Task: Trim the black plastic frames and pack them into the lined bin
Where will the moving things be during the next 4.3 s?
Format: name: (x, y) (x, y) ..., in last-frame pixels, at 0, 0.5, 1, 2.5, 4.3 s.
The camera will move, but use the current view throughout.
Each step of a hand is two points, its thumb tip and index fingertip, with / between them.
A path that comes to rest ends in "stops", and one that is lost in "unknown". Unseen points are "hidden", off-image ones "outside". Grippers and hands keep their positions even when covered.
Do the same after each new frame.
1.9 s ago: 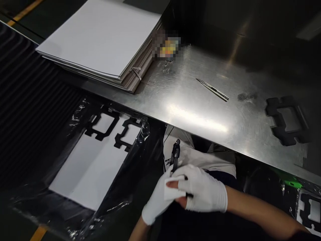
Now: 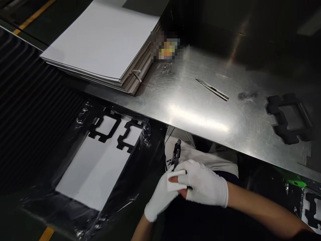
black plastic frame: (176, 157) (176, 164) (177, 155) (179, 162) (105, 187)
white sponge block: (176, 181) (181, 160) (176, 179) (217, 131) (190, 127)
left hand: (182, 184)/(183, 176) (181, 183)/(181, 179) (181, 183)/(181, 178) (180, 185)/(186, 171) (87, 182)/(88, 183)
right hand: (179, 185)/(170, 177) (181, 172)/(174, 165) (180, 176)/(174, 172) (215, 135)/(219, 125) (191, 131)/(195, 121)

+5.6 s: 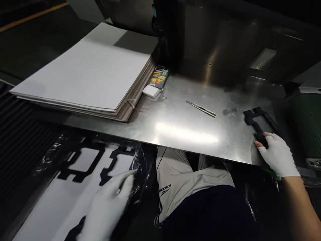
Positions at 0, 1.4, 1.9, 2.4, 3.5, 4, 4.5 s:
black plastic frame: (76, 232) outside outside (127, 193) (182, 128) (182, 127) (166, 132)
metal utility knife: (202, 109) hidden hidden (203, 109) (189, 146) (191, 140) (208, 127)
left hand: (132, 178)/(135, 174) outside outside (108, 207)/(106, 195) (181, 139)/(178, 132) (183, 140)/(180, 133) (164, 139)/(156, 135)

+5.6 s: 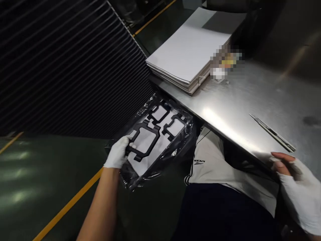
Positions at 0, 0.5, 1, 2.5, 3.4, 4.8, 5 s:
black plastic frame: (143, 140) (149, 160) (139, 160) stops
metal utility knife: (273, 133) (273, 133) (273, 133) (228, 182) (231, 181) (235, 198) (237, 198)
left hand: (133, 137)/(133, 139) (150, 148)/(152, 143) (164, 140)/(166, 139) (226, 190)/(226, 188) (232, 186)/(229, 188) (231, 193)/(224, 193) (231, 194)/(223, 193)

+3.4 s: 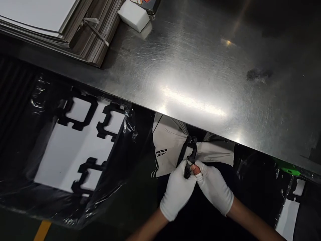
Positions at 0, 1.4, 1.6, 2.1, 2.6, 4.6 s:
black plastic frame: (188, 156) (182, 161) (182, 162) (180, 160) (149, 161) (228, 115)
metal utility knife: (192, 166) (200, 178) (200, 179) (207, 174) (259, 148) (295, 113)
left hand: (195, 170)/(193, 171) (195, 176)/(188, 180) (195, 177)/(187, 180) (194, 169)/(185, 178) (150, 173)/(158, 197) (220, 103)/(197, 139)
right hand: (192, 166)/(194, 175) (200, 179)/(202, 185) (201, 179)/(202, 186) (207, 176)/(211, 187) (259, 151)/(256, 163) (318, 124)/(261, 119)

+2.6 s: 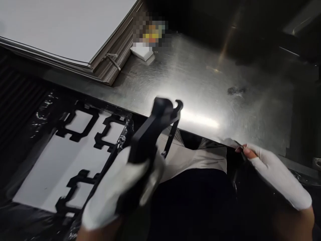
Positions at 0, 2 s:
black plastic frame: (153, 147) (209, 118)
metal utility knife: (240, 146) (249, 116)
left hand: (156, 148)/(158, 179) (200, 109)/(187, 136)
right hand: (240, 149)/(242, 162) (267, 122)/(236, 122)

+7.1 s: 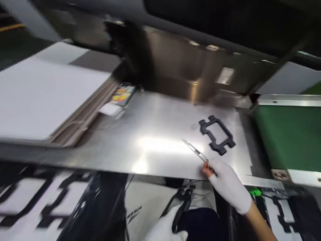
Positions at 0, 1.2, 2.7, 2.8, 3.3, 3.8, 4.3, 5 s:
black plastic frame: (180, 206) (158, 213) (147, 219) (143, 219) (144, 233) stops
metal utility knife: (198, 154) (164, 229) (173, 197) (170, 202) (167, 238) outside (171, 240) outside
left hand: (182, 235)/(184, 211) (163, 235)/(165, 229) (132, 234)/outside (146, 230)/(156, 226) outside outside outside outside
right hand: (206, 169)/(206, 171) (161, 230)/(159, 228) (163, 203)/(168, 202) (158, 208)/(163, 207) (167, 239)/outside outside outside outside

